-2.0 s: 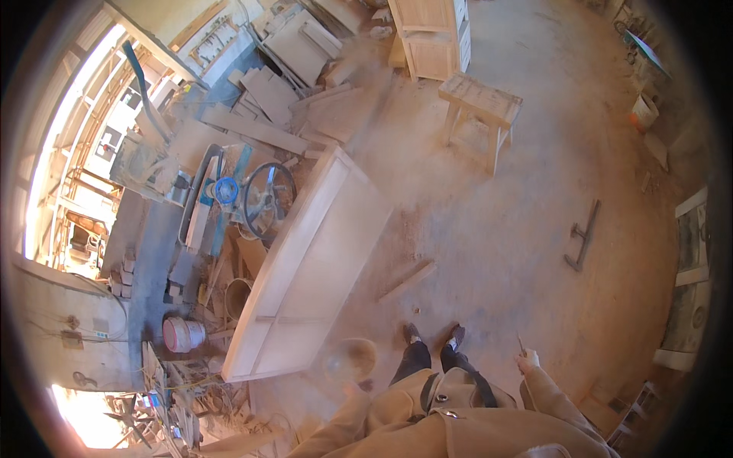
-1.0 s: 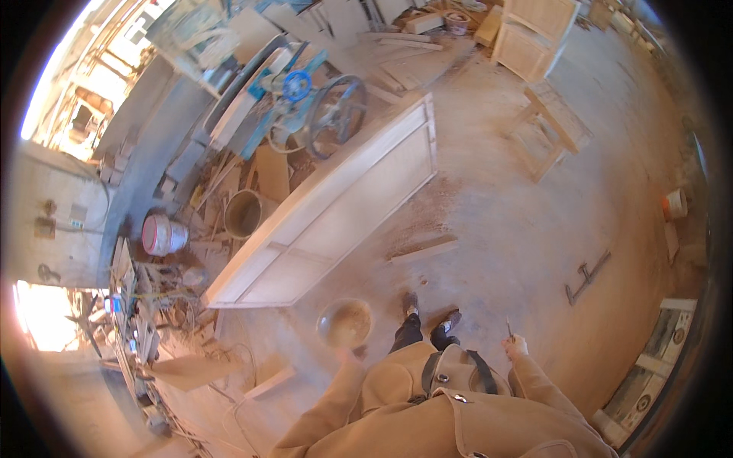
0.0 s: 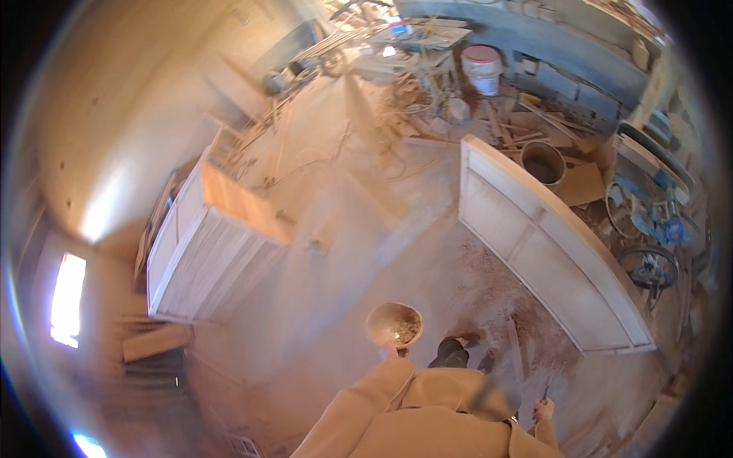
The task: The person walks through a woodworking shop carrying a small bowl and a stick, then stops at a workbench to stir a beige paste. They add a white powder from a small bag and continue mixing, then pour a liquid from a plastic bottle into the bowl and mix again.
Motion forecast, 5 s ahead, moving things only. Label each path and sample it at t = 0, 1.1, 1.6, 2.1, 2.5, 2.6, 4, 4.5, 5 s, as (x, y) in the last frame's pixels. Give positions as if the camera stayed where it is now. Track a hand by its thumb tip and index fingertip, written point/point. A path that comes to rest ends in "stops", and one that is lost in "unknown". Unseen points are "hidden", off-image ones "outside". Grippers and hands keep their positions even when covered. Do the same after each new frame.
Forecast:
small round bowl: (394, 325) (366, 410) (370, 416) (373, 422) (371, 423) (371, 423) (475, 415) outside outside
wooden-handled putty knife: (545, 392) (537, 359) (529, 361) (531, 358) (522, 363) (518, 366) outside outside outside
left hand: (458, 355)/(467, 359) (406, 388)/(417, 386) (380, 414)/(390, 410) (380, 422)/(388, 417) (378, 427)/(386, 423) (378, 428)/(386, 423) (455, 430)/(458, 418) outside outside
right hand: (534, 401)/(537, 402) (529, 372)/(535, 372) (523, 375)/(530, 372) (527, 372)/(530, 370) (518, 377)/(527, 375) (513, 380)/(522, 378) outside outside outside

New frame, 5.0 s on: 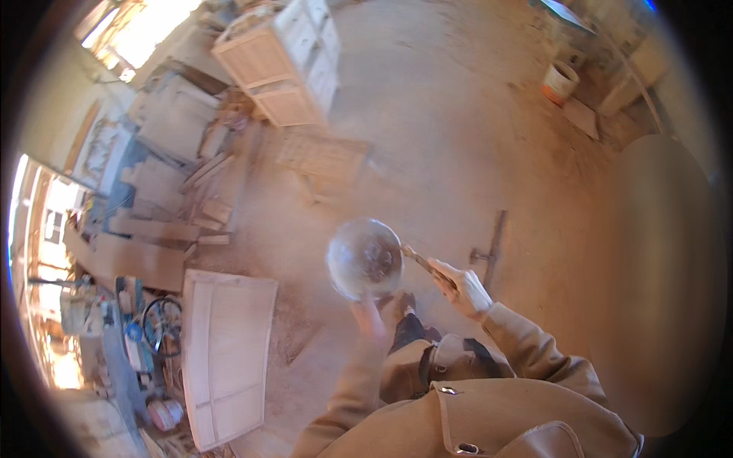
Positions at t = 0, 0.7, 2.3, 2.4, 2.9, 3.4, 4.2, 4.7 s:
small round bowl: (365, 260) (405, 172) (433, 36) (435, 31) (435, 8) (433, 6) outside outside
wooden-handled putty knife: (426, 266) (438, 195) (450, 41) (454, 37) (452, 12) outside outside outside
left hand: (366, 286)/(364, 280) (391, 193)/(385, 186) (427, 39)/(421, 43) (427, 33)/(422, 36) (434, 10)/(430, 13) (432, 9)/(432, 12) (418, 1)/(418, 4) outside
right hand: (441, 284)/(435, 266) (446, 200)/(434, 192) (461, 50)/(451, 39) (464, 45)/(454, 35) (463, 18)/(453, 10) outside outside outside

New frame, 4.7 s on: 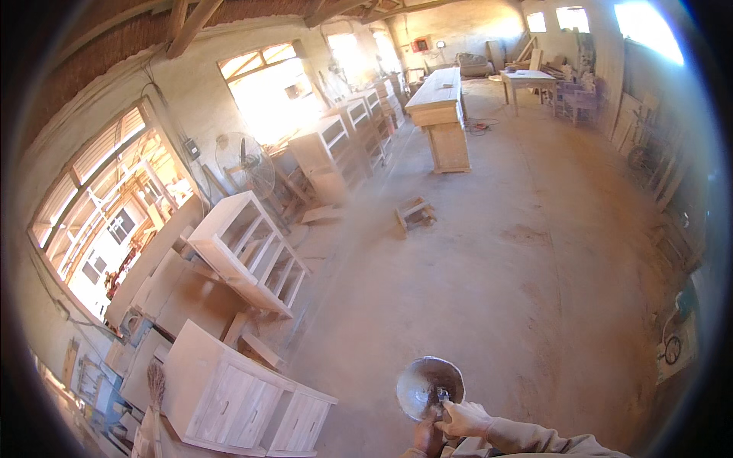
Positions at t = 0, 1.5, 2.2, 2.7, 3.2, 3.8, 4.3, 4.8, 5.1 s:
small round bowl: (431, 388) (475, 187) (483, 147) (495, 133) (496, 128) (492, 109) (493, 104) (492, 99) (492, 92)
wooden-handled putty knife: (442, 405) (481, 189) (487, 155) (499, 138) (500, 132) (496, 111) (496, 107) (495, 101) (495, 94)
left hand: (429, 407)/(441, 400) (479, 193)/(483, 198) (486, 151)/(488, 154) (498, 135)/(499, 138) (500, 129)/(501, 132) (494, 109)/(494, 111) (497, 106)/(496, 107) (496, 100)/(494, 101) (494, 92)/(495, 94)
right hand: (435, 425)/(446, 409) (483, 189)/(485, 188) (495, 153)/(499, 155) (508, 136)/(511, 142) (511, 125)/(512, 127) (507, 111)/(509, 113) (507, 103)/(507, 105) (506, 99)/(507, 101) (508, 91)/(510, 93)

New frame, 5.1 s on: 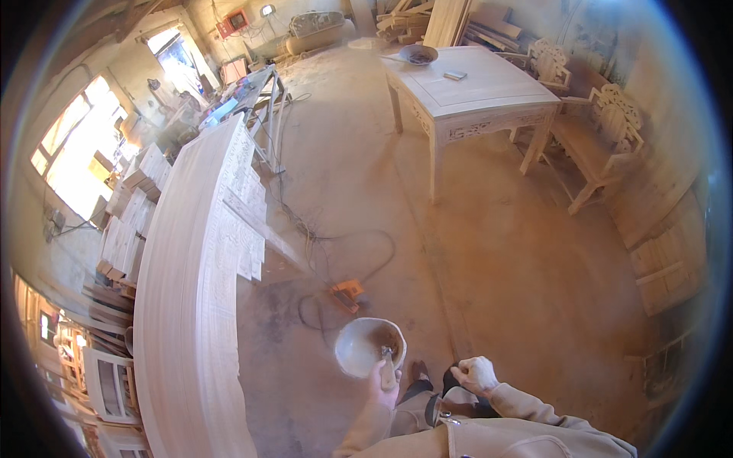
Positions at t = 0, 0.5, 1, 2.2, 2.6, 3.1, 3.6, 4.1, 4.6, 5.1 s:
small round bowl: (370, 348) (359, 255) (330, 196) (275, 114) (265, 112) (244, 109) (233, 109) (233, 108) (224, 104) (228, 95)
wooden-handled putty knife: (387, 369) (377, 268) (345, 202) (283, 113) (272, 111) (251, 106) (241, 104) (241, 100) (234, 95) (238, 87)
left hand: (382, 363)/(384, 358) (370, 258)/(373, 258) (339, 196)/(341, 198) (285, 111)/(283, 113) (269, 110)/(270, 112) (248, 106)/(250, 107) (238, 105)/(239, 107) (237, 103)/(238, 105) (230, 98)/(230, 101) (234, 90)/(232, 93)
right hand: (452, 371)/(459, 375) (442, 242)/(436, 237) (384, 178)/(379, 177) (313, 107)/(314, 108) (298, 99)/(303, 100) (280, 96)/(281, 97) (248, 100)/(247, 101) (242, 110)/(240, 110) (235, 100)/(235, 100) (235, 96)/(235, 98)

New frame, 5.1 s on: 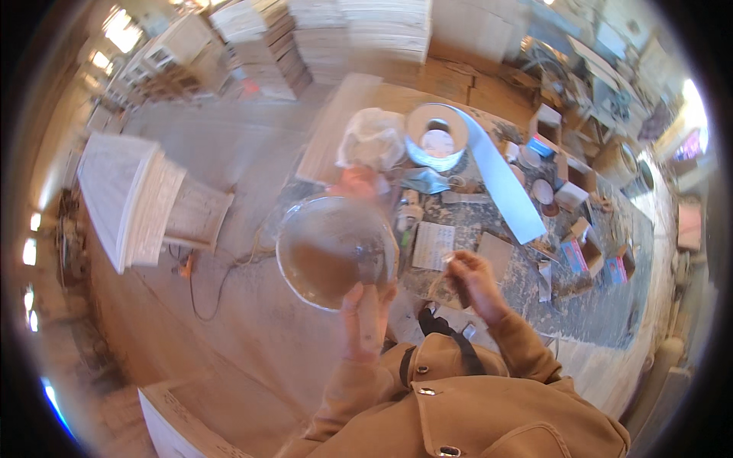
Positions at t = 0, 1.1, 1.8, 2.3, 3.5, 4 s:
small round bowl: (336, 252) (251, 360) (245, 361) (245, 365) (243, 375) (246, 379)
wooden-handled putty knife: (369, 307) (288, 385) (256, 353) (255, 349) (258, 361) (255, 354)
flat metal scraper blade: (458, 284) (286, 393) (275, 391) (273, 392) (275, 402) (281, 399)
left hand: (356, 286)/(370, 272) (274, 377)/(278, 369) (260, 380)/(255, 376) (255, 384)/(253, 382) (255, 393)/(255, 389) (259, 394)/(258, 390)
right hand: (452, 263)/(448, 260) (299, 379)/(291, 369) (279, 358)/(252, 348) (263, 350)/(254, 347) (280, 362)/(252, 368) (267, 362)/(255, 352)

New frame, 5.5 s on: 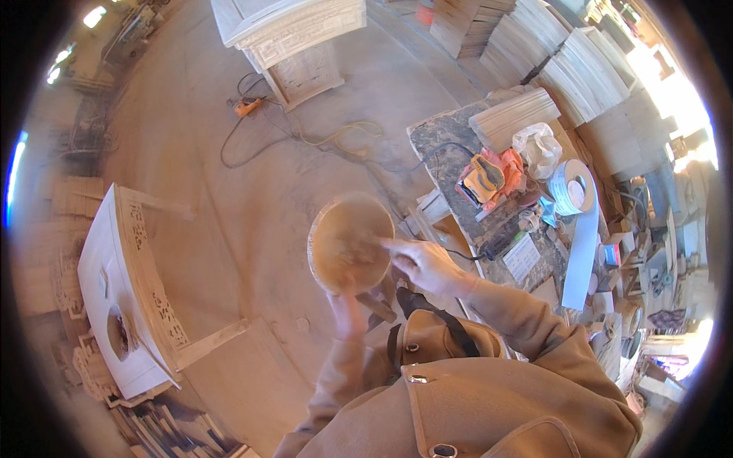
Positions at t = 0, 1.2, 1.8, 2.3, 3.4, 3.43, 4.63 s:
small round bowl: (350, 244) (458, 246) (531, 256) (546, 260) (543, 276) stops
wooden-handled putty knife: (387, 246) (473, 283) (516, 294) (530, 298) (535, 311) (535, 312) (539, 317)
flat metal scraper blade: (377, 306) (411, 286) hidden hidden (547, 323) stops
left hand: (345, 273)/(334, 265) (445, 266)/(448, 262) (522, 274)/(522, 272) (541, 275)/(535, 274) (544, 287)/(539, 281) (544, 288)/(539, 282) (545, 293)/(539, 288)
right hand: (397, 267)/(384, 244) (456, 303)/(474, 281) (560, 305)/(560, 295) (571, 349)/(571, 345) (550, 342)/(552, 342) (550, 342)/(553, 343) (558, 348)/(561, 347)

